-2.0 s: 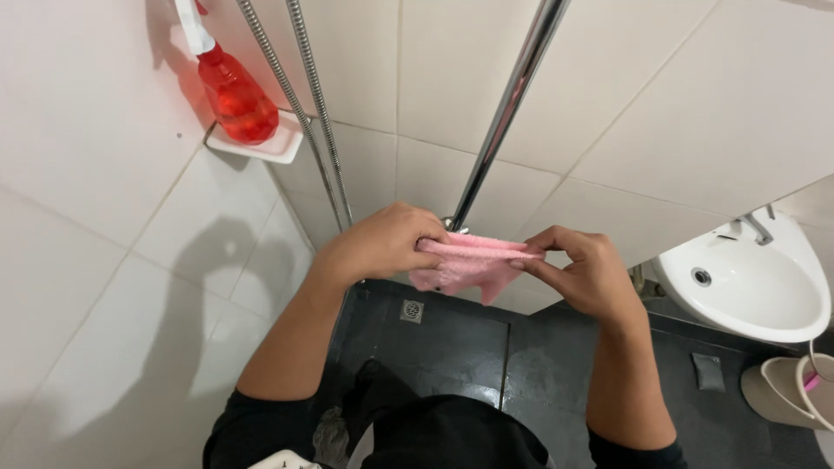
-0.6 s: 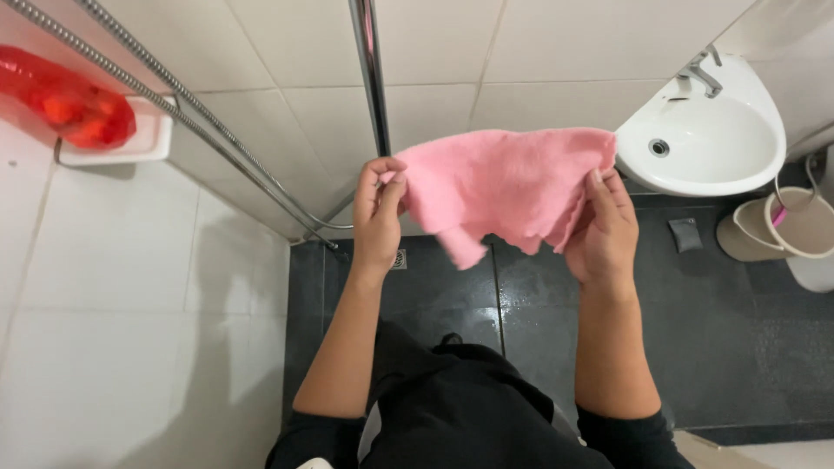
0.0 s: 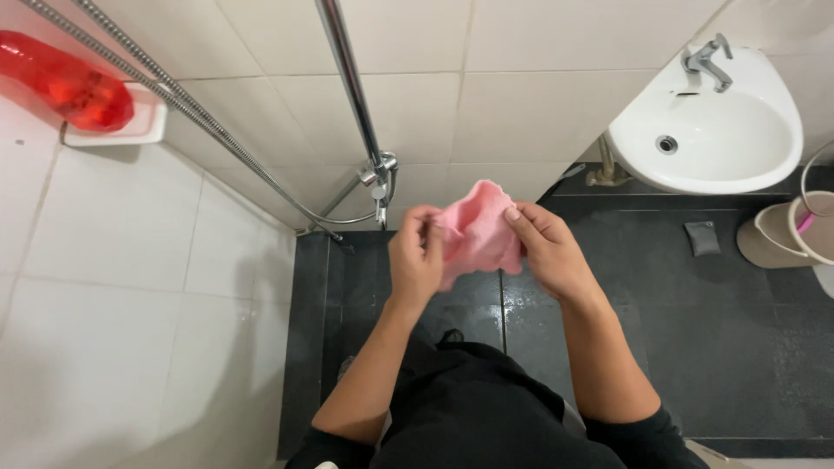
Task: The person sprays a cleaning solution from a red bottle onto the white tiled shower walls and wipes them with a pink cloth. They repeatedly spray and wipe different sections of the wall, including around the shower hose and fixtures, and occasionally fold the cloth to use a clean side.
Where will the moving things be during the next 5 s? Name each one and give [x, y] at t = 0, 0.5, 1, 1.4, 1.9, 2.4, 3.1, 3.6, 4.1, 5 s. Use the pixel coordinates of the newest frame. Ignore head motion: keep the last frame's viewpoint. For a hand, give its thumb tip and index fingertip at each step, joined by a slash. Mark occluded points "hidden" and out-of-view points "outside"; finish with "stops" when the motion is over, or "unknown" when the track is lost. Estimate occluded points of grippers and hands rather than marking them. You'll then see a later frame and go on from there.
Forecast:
pink cloth: [478, 234] [480, 277] [481, 264] [480, 225] [474, 182] [436, 155] [445, 184] [446, 197] [439, 213] [441, 209]
left hand: [442, 223]/[441, 214] [423, 266]/[443, 232] [409, 262]/[419, 248] [392, 215]/[386, 203] [369, 172]/[365, 160] [313, 132]/[323, 129] [445, 196]/[443, 185] [430, 181]/[433, 169] [422, 178]/[425, 173] [376, 160]/[387, 171]
right hand: [512, 210]/[493, 216] [571, 253]/[549, 224] [553, 235]/[538, 237] [578, 197]/[604, 183] [567, 174]/[569, 167] [553, 121]/[552, 137] [455, 189]/[445, 188] [483, 183]/[476, 174] [451, 257]/[454, 228] [484, 195]/[484, 174]

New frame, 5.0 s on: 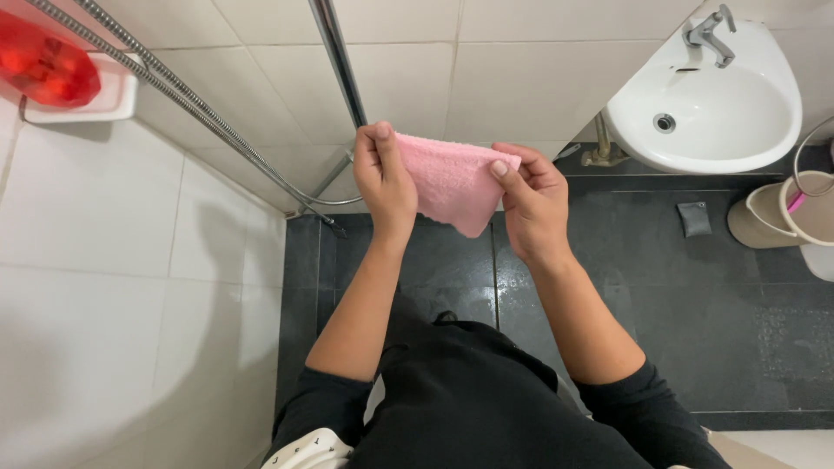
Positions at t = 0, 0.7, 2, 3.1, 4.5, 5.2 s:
pink cloth: [453, 182] [427, 197] [420, 240] [262, 199] outside outside
red spray bottle: [42, 63] [42, 63] [42, 63] [18, 117] [159, 51] [130, 34]
left hand: [385, 130]/[396, 143] [387, 129]/[387, 142] [376, 216]/[389, 215] [74, 97]/[36, 83] [192, 19]/outside [174, 19]/outside
right hand: [499, 166]/[499, 145] [458, 225]/[479, 216] [434, 210]/[418, 209] [273, 172]/[261, 173] outside outside

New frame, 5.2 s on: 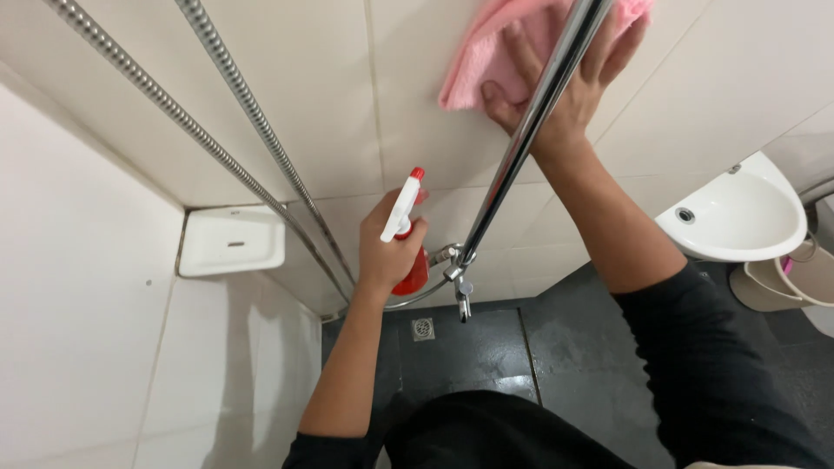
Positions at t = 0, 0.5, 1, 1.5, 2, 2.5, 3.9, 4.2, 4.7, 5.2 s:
pink cloth: [528, 46] [637, 24] [585, 63] [590, 58] [558, 183] [447, 128] [457, 59] [453, 263] [552, 63] [589, 96]
red spray bottle: [407, 245] [422, 246] [414, 254] [391, 258] [394, 244] [376, 274] [388, 267] [390, 264] [437, 273] [518, 271]
left hand: [420, 222]/[418, 193] [440, 211]/[433, 185] [429, 217]/[428, 207] [403, 233]/[407, 210] [411, 204]/[404, 203] [388, 237]/[383, 229] [395, 238]/[389, 221] [396, 236]/[393, 221] [451, 237]/[449, 219] [544, 237]/[543, 221]
right hand: [482, 98]/[508, 36] [583, 49]/[625, 5] [520, 97]/[581, 31] [530, 92]/[560, 45] [487, 177]/[522, 153] [408, 132]/[439, 102] [413, 90]/[420, 53] [486, 237]/[471, 229] [475, 107]/[483, 78] [552, 120]/[553, 93]

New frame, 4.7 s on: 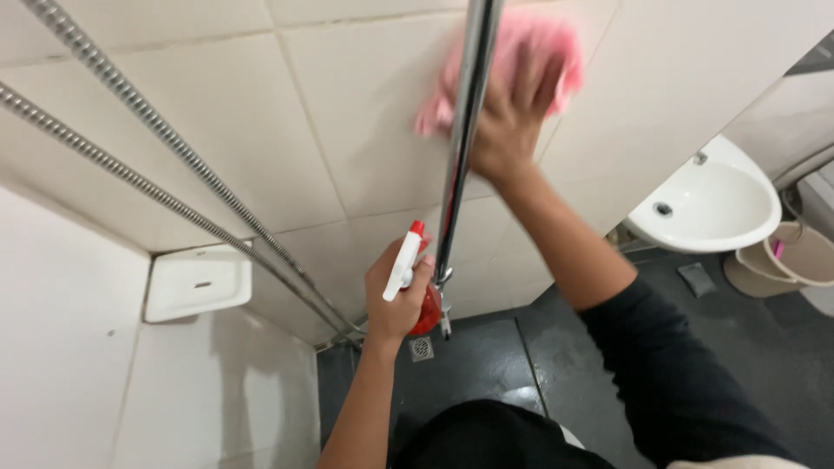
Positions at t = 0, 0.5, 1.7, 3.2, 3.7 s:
pink cloth: [508, 68] [550, 96] [742, 13] [660, 121] [748, 56]
red spray bottle: [417, 292] [502, 279] [543, 228] [537, 255] [548, 268]
left hand: [426, 254]/[423, 235] [521, 243]/[519, 227] [556, 190]/[549, 188] [535, 226]/[529, 211] [544, 235]/[535, 217]
right hand: [436, 118]/[440, 89] [517, 123]/[514, 96] [699, 8]/outside [607, 144]/[660, 112] [694, 79]/[757, 45]

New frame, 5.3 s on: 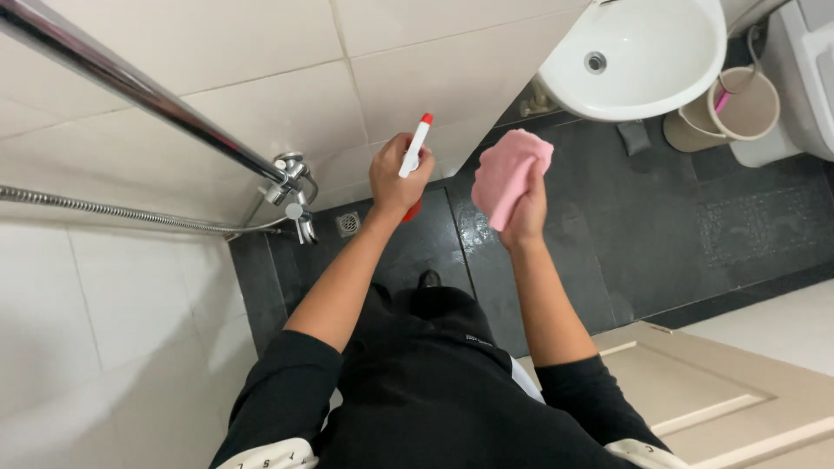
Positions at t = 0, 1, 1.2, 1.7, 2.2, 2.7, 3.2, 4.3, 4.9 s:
pink cloth: [508, 176] [466, 46] [507, 28] [525, 20] outside outside outside [492, 111] [327, 99]
red spray bottle: [412, 180] [388, 203] [390, 200] [386, 196] [388, 198] [387, 188] [385, 209] [371, 199] [363, 222]
left hand: [430, 149]/[420, 144] [400, 183]/[394, 163] [398, 181]/[393, 162] [395, 174]/[390, 155] [397, 182]/[393, 163] [396, 179]/[391, 156] [396, 195]/[389, 169] [365, 163]/[361, 168] [358, 192]/[347, 188]
right hand: [543, 163]/[510, 148] [493, 28]/[530, 13] [478, 37]/[526, 28] [534, 14]/[561, 4] outside [427, 21]/outside [461, 20]/[504, 5] [529, 102]/[506, 87] [356, 118]/[336, 112]

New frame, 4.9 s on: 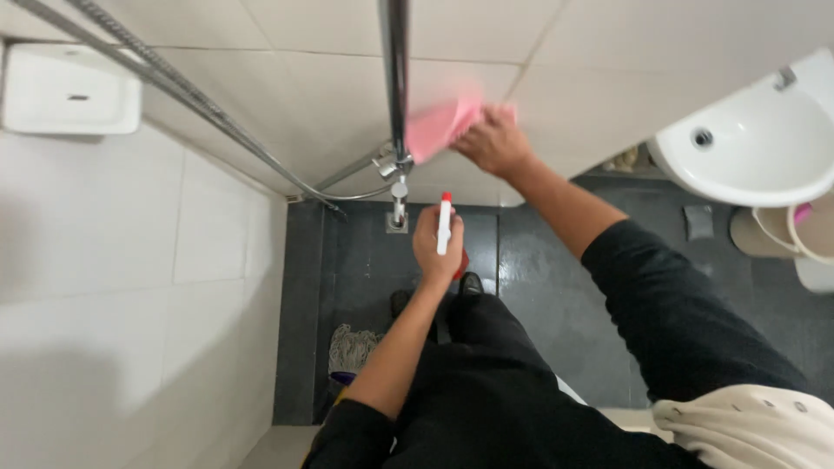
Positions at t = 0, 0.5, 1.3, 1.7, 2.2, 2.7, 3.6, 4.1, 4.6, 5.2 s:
pink cloth: [447, 124] [437, 77] [400, 108] [388, 110] [485, 108] [491, 143] [464, 238] [387, 80] [402, 100] [410, 106]
red spray bottle: [451, 244] [431, 236] [355, 210] [366, 218] [364, 245] [367, 247] [372, 194] [346, 189] [304, 197] [302, 202]
left hand: [457, 216]/[449, 208] [440, 218]/[422, 208] [365, 171]/[358, 169] [379, 190]/[367, 174] [374, 215]/[366, 200] [378, 218]/[374, 200] [384, 145]/[373, 154] [355, 149]/[348, 150] [322, 155]/[318, 157] [323, 164]/[321, 166]
right hand: [465, 150]/[449, 138] [443, 128]/[420, 113] [429, 135]/[397, 123] [429, 138]/[400, 125] [487, 143]/[476, 125] [499, 159]/[486, 151] [482, 231]/[467, 220] [364, 118]/[376, 88] [371, 95]/[417, 95] [464, 93]/[485, 96]

